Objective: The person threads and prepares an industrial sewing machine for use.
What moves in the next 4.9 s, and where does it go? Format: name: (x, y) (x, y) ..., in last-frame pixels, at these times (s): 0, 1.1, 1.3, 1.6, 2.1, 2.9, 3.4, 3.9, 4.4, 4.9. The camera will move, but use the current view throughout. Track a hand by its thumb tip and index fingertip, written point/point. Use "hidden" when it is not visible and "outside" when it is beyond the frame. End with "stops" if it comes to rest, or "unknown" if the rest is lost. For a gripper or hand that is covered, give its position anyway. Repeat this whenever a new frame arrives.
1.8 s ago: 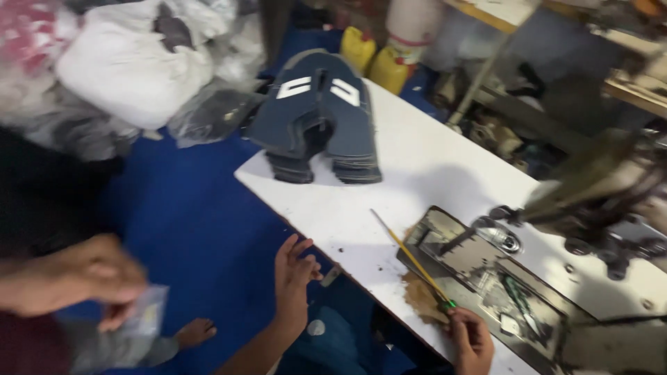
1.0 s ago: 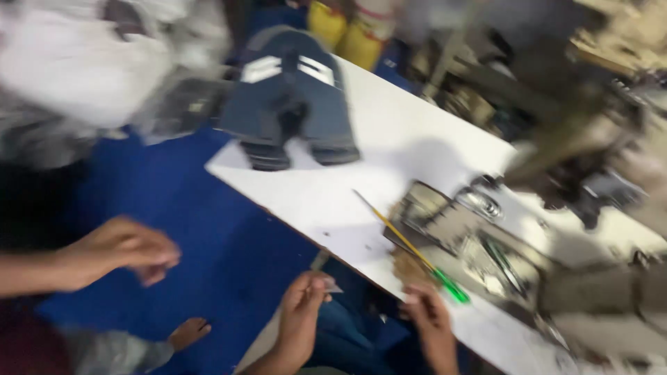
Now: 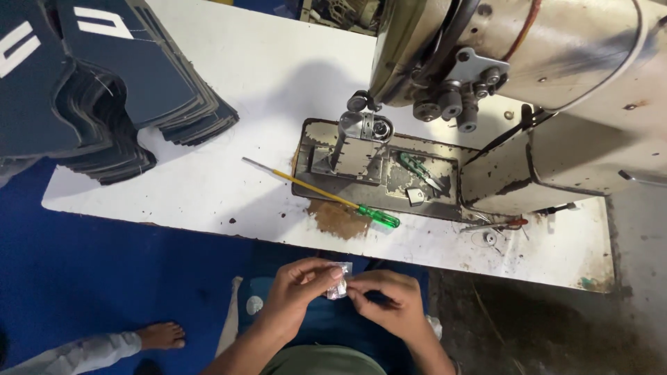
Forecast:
small clear plastic needle packet: (339, 280) (340, 297) (339, 296) (339, 299) (347, 303) (347, 313) (345, 313) (349, 314) (346, 303) (343, 312)
left hand: (333, 273)/(338, 269) (342, 283)/(346, 284) (340, 282)/(345, 284) (340, 285)/(346, 287) (344, 295)/(351, 295) (346, 303)/(351, 301) (344, 299)/(350, 301) (348, 308)/(352, 307) (343, 298)/(343, 291) (345, 309)/(345, 303)
right hand: (353, 296)/(353, 284) (354, 309)/(355, 300) (351, 308)/(352, 298) (347, 306)/(352, 298) (356, 313)/(362, 305) (358, 318)/(365, 308) (354, 318)/(358, 306) (355, 319)/(364, 310) (359, 311)/(362, 300) (353, 315)/(356, 300)

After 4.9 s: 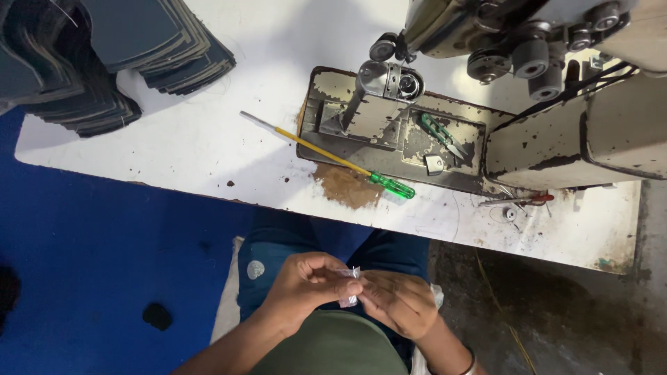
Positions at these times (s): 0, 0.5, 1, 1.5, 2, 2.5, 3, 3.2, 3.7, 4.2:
small clear plastic needle packet: (348, 289) (352, 288) (347, 307) (350, 303) (356, 311) (362, 316) (391, 300) (408, 285) (430, 285) hidden
sewing machine needle: hidden hidden hidden hidden hidden hidden (404, 282) (415, 275) (502, 276) (481, 253)
left hand: (351, 286)/(350, 280) (355, 286)/(354, 280) (354, 299)/(350, 294) (360, 300)/(354, 291) (368, 305)/(361, 297) (369, 310)/(358, 300) (404, 301)/(393, 292) (417, 297)/(403, 286) (438, 289)/(427, 285) (481, 188)/(497, 179)
right hand: (360, 293)/(365, 279) (372, 279)/(369, 273) (363, 295)/(364, 288) (367, 290)/(366, 285) (375, 299)/(373, 292) (385, 309)/(383, 298) (411, 277)/(411, 276) (423, 276)/(423, 271) (509, 270)/(500, 267) (500, 250)/(492, 250)

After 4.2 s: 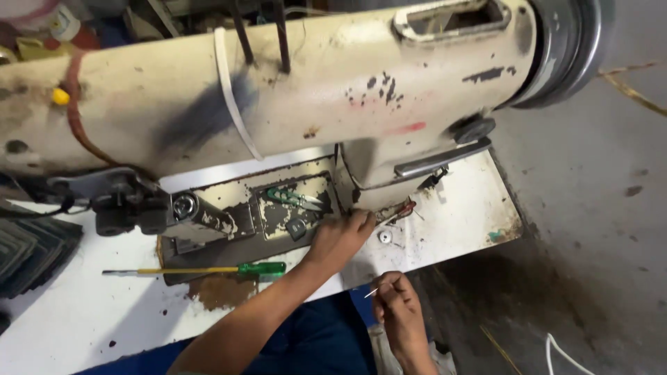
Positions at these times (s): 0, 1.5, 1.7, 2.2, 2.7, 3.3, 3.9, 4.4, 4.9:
sewing machine needle: (372, 293) (222, 347) (216, 346) (227, 244) (179, 184) (189, 177) (160, 176) (122, 180) (134, 177)
left hand: (355, 227)/(365, 212) (206, 344)/(217, 329) (199, 339)/(209, 322) (112, 279)/(108, 272) (111, 277)/(108, 273) (111, 277)/(107, 273) (102, 278)/(99, 274) (107, 278)/(103, 274) (101, 279)/(97, 275)
right hand: (387, 282)/(382, 284) (231, 346)/(245, 334) (225, 342)/(238, 327) (236, 249)/(253, 243) (181, 191)/(204, 191) (194, 190)/(206, 170) (168, 184)/(167, 181) (140, 181)/(113, 186) (151, 178)/(127, 185)

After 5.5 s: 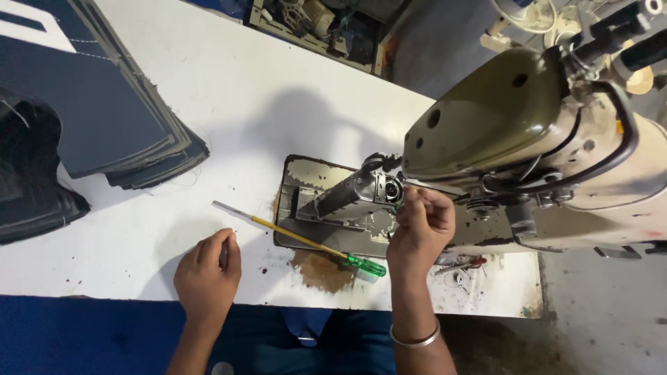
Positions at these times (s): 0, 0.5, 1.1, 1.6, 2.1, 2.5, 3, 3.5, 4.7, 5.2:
sewing machine needle: (409, 185) (407, 190) (405, 183) (410, 184) (384, 256) (362, 315) (389, 324) (377, 315) (397, 171) (401, 166)
left hand: (232, 237)/(229, 232) (232, 238)/(229, 233) (230, 240)/(227, 233) (231, 239)/(228, 235) (282, 267)/(271, 250) (359, 326)/(358, 315) (377, 341)/(377, 327) (369, 331)/(366, 319) (213, 225)/(206, 216) (208, 224)/(204, 217)
right hand: (415, 196)/(424, 197) (415, 200)/(423, 203) (413, 196)/(421, 197) (416, 196)/(421, 201) (371, 256)/(385, 245) (370, 317)/(382, 294) (392, 326)/(399, 311) (377, 328)/(389, 302) (396, 177)/(428, 183) (399, 173)/(431, 197)

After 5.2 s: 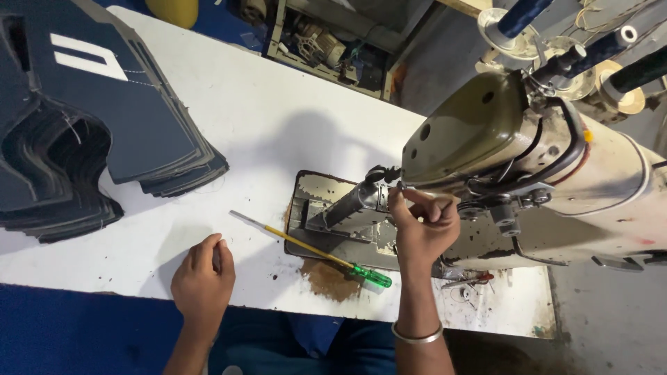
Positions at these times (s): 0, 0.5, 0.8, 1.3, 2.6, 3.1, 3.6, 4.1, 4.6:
right hand: (395, 192)/(426, 214) (406, 205)/(419, 198) (403, 205)/(404, 200) (393, 198)/(397, 194) (398, 200)/(400, 195) (385, 197)/(390, 189) (379, 179)/(391, 192) (381, 178)/(391, 194) (419, 223)/(423, 221)

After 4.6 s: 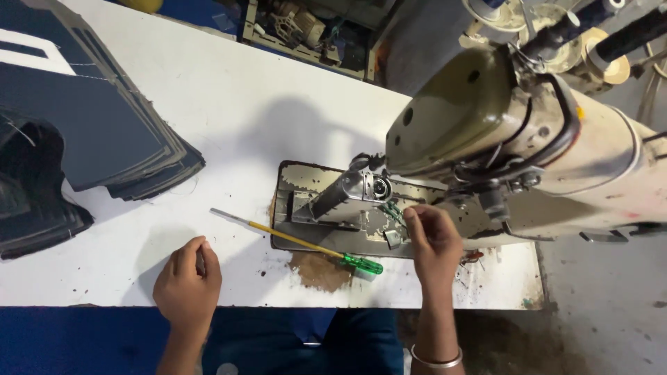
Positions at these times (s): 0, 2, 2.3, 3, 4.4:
yellow screwdriver with green handle: (296, 240) (296, 240) (296, 240) (357, 283) (436, 267)
small metal bobbin cover plate: (393, 239) (356, 196) (283, 243) (249, 262) (249, 262)
left hand: (205, 244)/(202, 240) (356, 223)/(367, 210) (291, 241)/(294, 245) (337, 262)/(337, 240) (403, 205)/(413, 212)

